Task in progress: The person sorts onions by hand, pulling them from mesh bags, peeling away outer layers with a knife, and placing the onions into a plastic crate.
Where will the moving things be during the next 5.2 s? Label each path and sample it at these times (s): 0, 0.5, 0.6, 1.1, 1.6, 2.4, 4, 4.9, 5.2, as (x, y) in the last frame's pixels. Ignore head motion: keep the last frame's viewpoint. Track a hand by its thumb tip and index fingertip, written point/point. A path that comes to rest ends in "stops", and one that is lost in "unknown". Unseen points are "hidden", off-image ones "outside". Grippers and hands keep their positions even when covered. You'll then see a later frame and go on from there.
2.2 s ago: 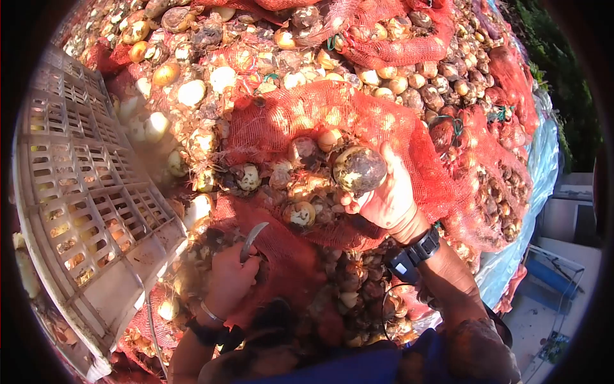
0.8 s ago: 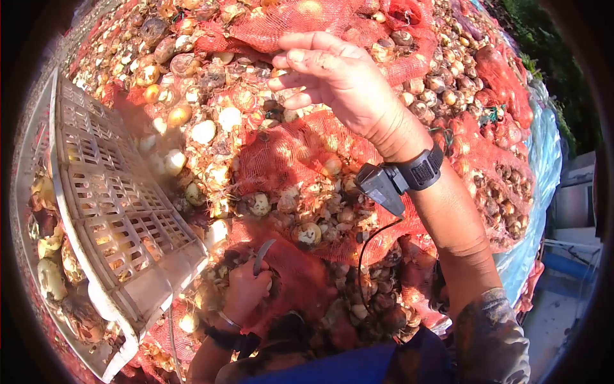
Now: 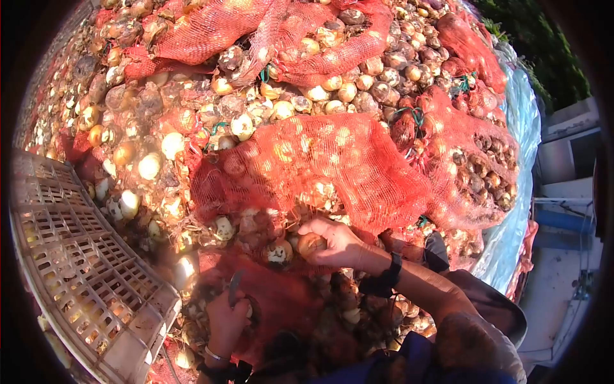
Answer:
curved knife: (234, 286) (232, 285) (231, 291) (233, 285) (223, 279) (223, 275) stops
smooth golden onion: (311, 246) outside hidden hidden hidden hidden hidden hidden hidden
red mesh bag: (321, 158) (321, 158) (321, 158) (308, 154) (311, 186) (293, 174) stops
small tan onion: hidden hidden hidden hidden hidden (321, 249) (293, 237) hidden hidden
right hand: (315, 254)/(302, 230) (300, 216)/(194, 157) unknown

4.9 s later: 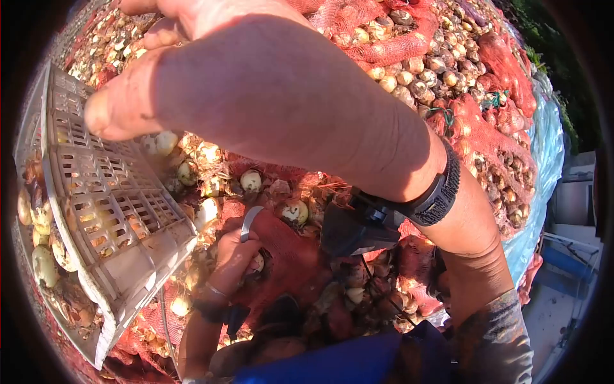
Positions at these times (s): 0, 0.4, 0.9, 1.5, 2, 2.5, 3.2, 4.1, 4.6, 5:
red mesh bag: (273, 173) (273, 173) (347, 155) (337, 150) (337, 150) (337, 150) (337, 150) (344, 162) (342, 152) (342, 152)
pale yellow onion: hidden hidden hidden (376, 179) (370, 187) (443, 169) hidden hidden hidden hidden
right hand: (184, 80)/(173, 50) (350, 217)/(343, 191) (395, 253)/(387, 243) (379, 192)/(374, 179) (365, 180)/(364, 172) (449, 147)/(426, 135) (365, 233)/(364, 225) (353, 263)/(361, 243) (358, 236)/(352, 210) (342, 212)/(352, 179)

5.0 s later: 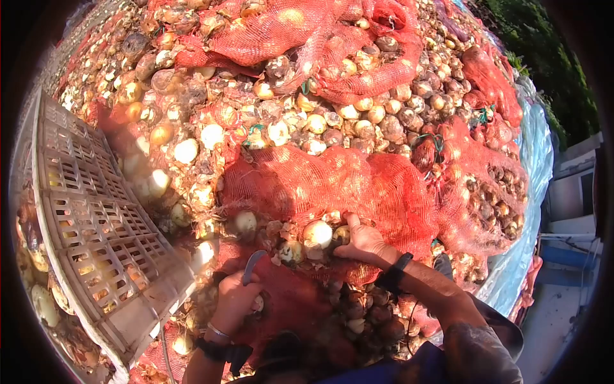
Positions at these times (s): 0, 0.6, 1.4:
dark-skinned onion: (342, 237) hidden (69, 347)
left hand: (257, 285)/(258, 284) (257, 287)/(258, 290) (233, 314)/(235, 314)

